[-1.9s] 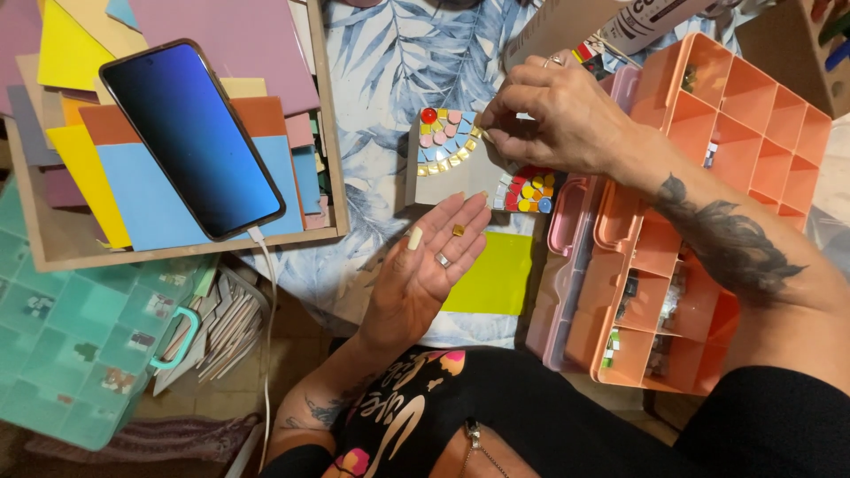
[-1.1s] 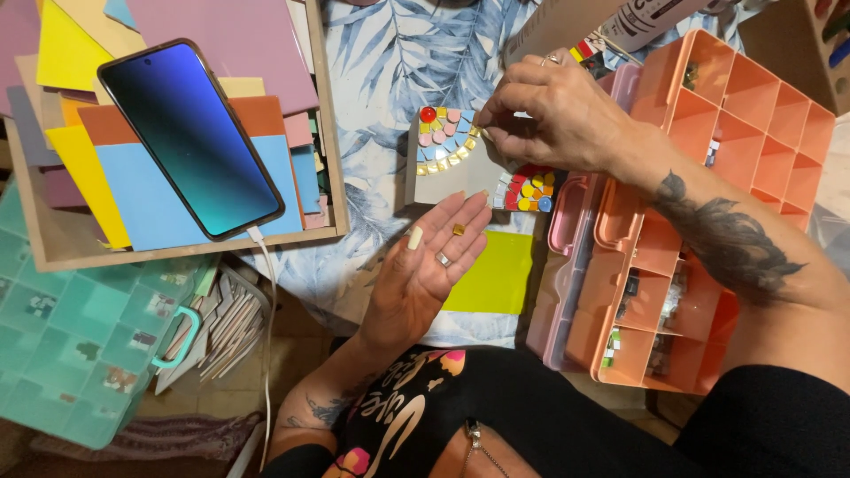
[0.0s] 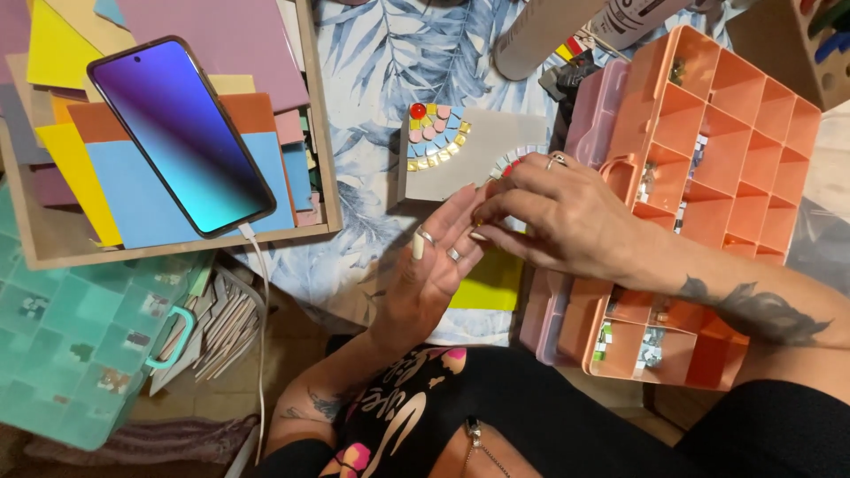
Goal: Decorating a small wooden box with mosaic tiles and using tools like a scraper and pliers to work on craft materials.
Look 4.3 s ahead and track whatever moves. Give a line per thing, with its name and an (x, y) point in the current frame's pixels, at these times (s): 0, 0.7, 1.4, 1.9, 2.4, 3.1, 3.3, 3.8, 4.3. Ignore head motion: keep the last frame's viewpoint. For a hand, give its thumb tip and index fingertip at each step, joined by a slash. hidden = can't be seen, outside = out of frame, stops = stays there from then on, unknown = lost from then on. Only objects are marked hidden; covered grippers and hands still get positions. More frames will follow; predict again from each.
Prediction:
small gold mosaic tile: (475, 222) (480, 119) (479, 115) (477, 113) (472, 112) stops
left hand: (426, 246)/(470, 192) (387, 246)/(439, 196) (399, 263)/(430, 220) (397, 265)/(425, 222) (398, 262)/(422, 221) (396, 264)/(423, 219) (396, 262)/(424, 218) (396, 262)/(426, 218) (463, 302)/(494, 284)
right hand: (481, 229)/(484, 208) (489, 127)/(490, 106) (491, 123)/(501, 108) (490, 116)/(480, 100) (482, 114)/(472, 98) (480, 110)/(467, 98) (479, 112)/(467, 98) (478, 111)/(466, 99) (545, 89)/(531, 55)

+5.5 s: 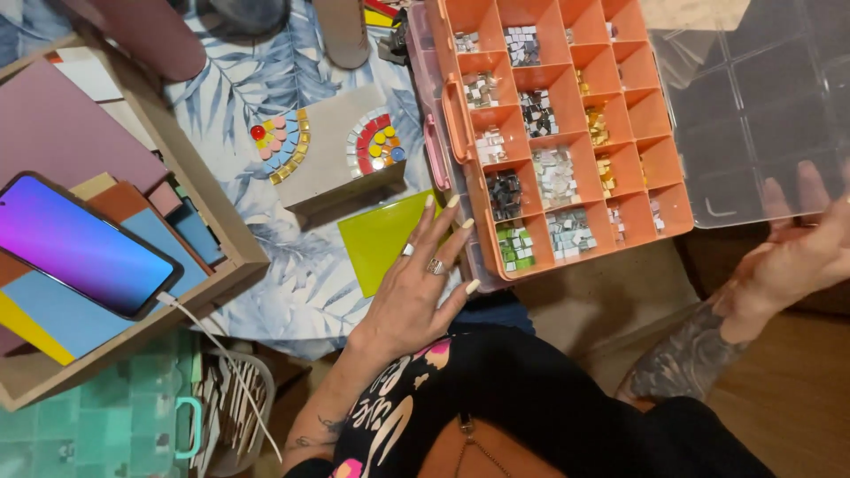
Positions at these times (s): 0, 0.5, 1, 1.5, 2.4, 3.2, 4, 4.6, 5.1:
orange compartment organizer box: (560, 130) (562, 128) (564, 111) (553, 93) (567, 109) (576, 142) outside outside outside
left hand: (474, 283)/(468, 224) (492, 296)/(471, 213) (484, 297)/(462, 212) (492, 309)/(461, 218) (484, 274)/(446, 189) (494, 391)/(476, 302) outside outside outside
right hand: outside (729, 236)/(733, 217) (618, 269)/(649, 210) (663, 188)/(657, 141) (691, 221)/(658, 156) (723, 343)/(717, 323) (533, 391)/(470, 265) (535, 194)/(515, 158) (570, 128)/(563, 109)

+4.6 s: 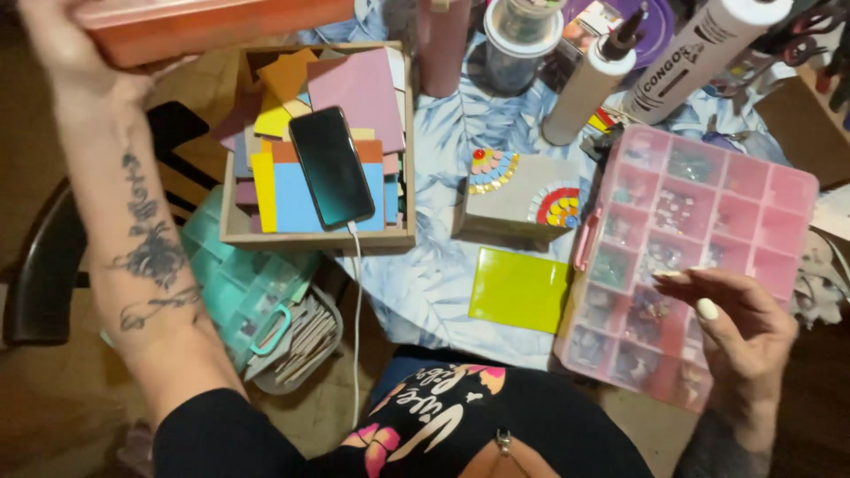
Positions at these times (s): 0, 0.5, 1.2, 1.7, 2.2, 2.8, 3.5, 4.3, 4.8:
orange compartment organizer box: (219, 20) outside outside outside (348, 28) stops
pink compartment organizer box: (688, 266) (688, 266) (688, 266) (688, 266) (688, 266) (700, 259) (698, 260) (693, 262) (715, 287)
left hand: outside outside outside (285, 15)/(282, 21) outside (600, 318)/(575, 283) (617, 289)/(594, 291) (615, 330)/(578, 310) (642, 381)/(613, 336)
right hand: (700, 306)/(695, 271) (745, 276)/(744, 259) (755, 280)/(757, 261) (696, 270)/(701, 247) (546, 302)/(537, 274) (771, 348)/(812, 330) (768, 355)/(762, 346) (736, 388)/(726, 343) (773, 434)/(762, 378)

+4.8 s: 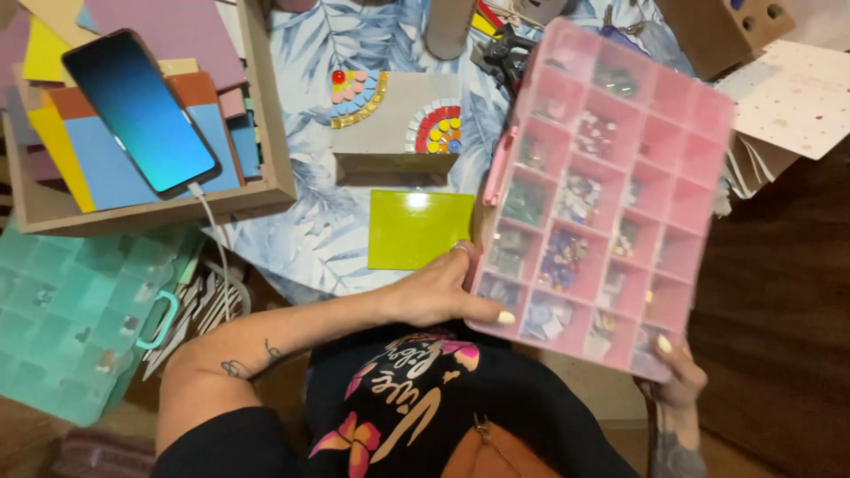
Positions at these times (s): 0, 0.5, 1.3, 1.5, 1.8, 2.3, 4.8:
pink compartment organizer box: (604, 202) (567, 225) outside outside outside outside hidden
left hand: (516, 321)/(500, 272) (398, 474)/(422, 319) outside outside outside outside (364, 115)/(340, 77)
right hand: (659, 340)/(652, 287) (781, 402)/(732, 288) outside outside (535, 136)/(499, 97) (631, 138)/(607, 113) (522, 205)/(522, 181)

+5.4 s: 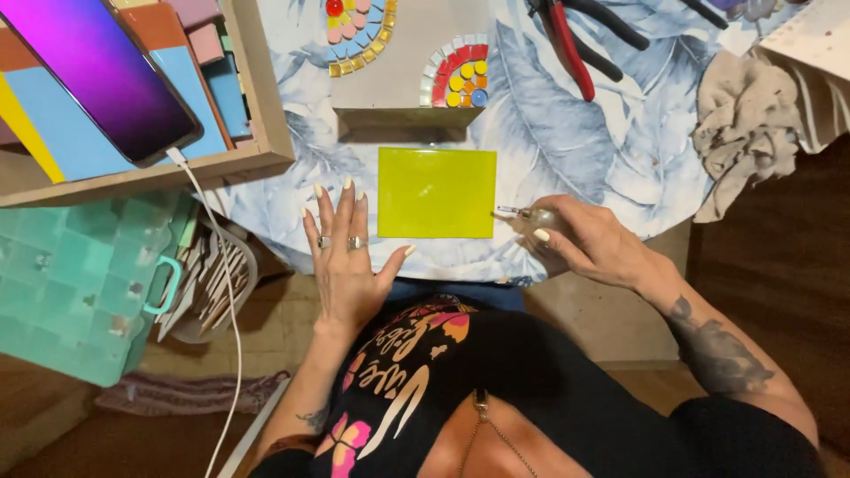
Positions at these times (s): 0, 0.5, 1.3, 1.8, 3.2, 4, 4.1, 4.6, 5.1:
clear-handled glass cutter: (534, 220) (526, 233) (524, 240) (524, 243) (513, 245) (506, 245) (506, 245) (498, 244) (486, 244)
left hand: (408, 244)/(367, 198) (405, 257)/(375, 203) (399, 267)/(374, 219) (405, 278)/(377, 222) (416, 293)/(373, 225) (411, 293)/(372, 228) (411, 294)/(371, 229) stops
right hand: (545, 233)/(537, 207) (533, 243)/(536, 220) (529, 251)/(532, 229) (527, 257)/(533, 235) (520, 258)/(537, 248) (510, 259)/(526, 247) (509, 259)/(525, 248) (501, 260)/(517, 246) (488, 261)/(505, 246)

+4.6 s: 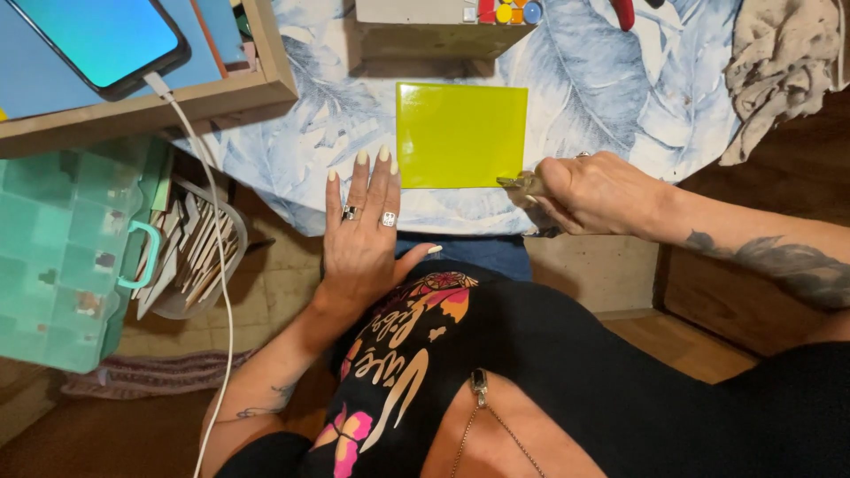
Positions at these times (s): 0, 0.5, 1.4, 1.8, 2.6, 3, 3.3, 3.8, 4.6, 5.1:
clear-handled glass cutter: (529, 186) (516, 186) (494, 186) (483, 186) (460, 186) (442, 187) (435, 187) (571, 164) (574, 184) (729, 79)
left hand: (437, 244)/(399, 169) (433, 244)/(398, 171) (433, 245)/(392, 173) (431, 246)/(390, 173) (431, 247)/(389, 173) (429, 249)/(390, 174) (431, 251)/(391, 174) (436, 225)/(402, 155) (437, 220)/(408, 155) (460, 208)/(443, 143)
right hand: (539, 201)/(555, 185) (526, 202)/(544, 186) (505, 207)/(517, 183) (495, 205)/(506, 181) (471, 204)/(480, 182) (454, 200)/(463, 184) (442, 205)/(454, 186) (556, 182)/(553, 154) (586, 194)/(602, 171) (647, 117)/(692, 75)

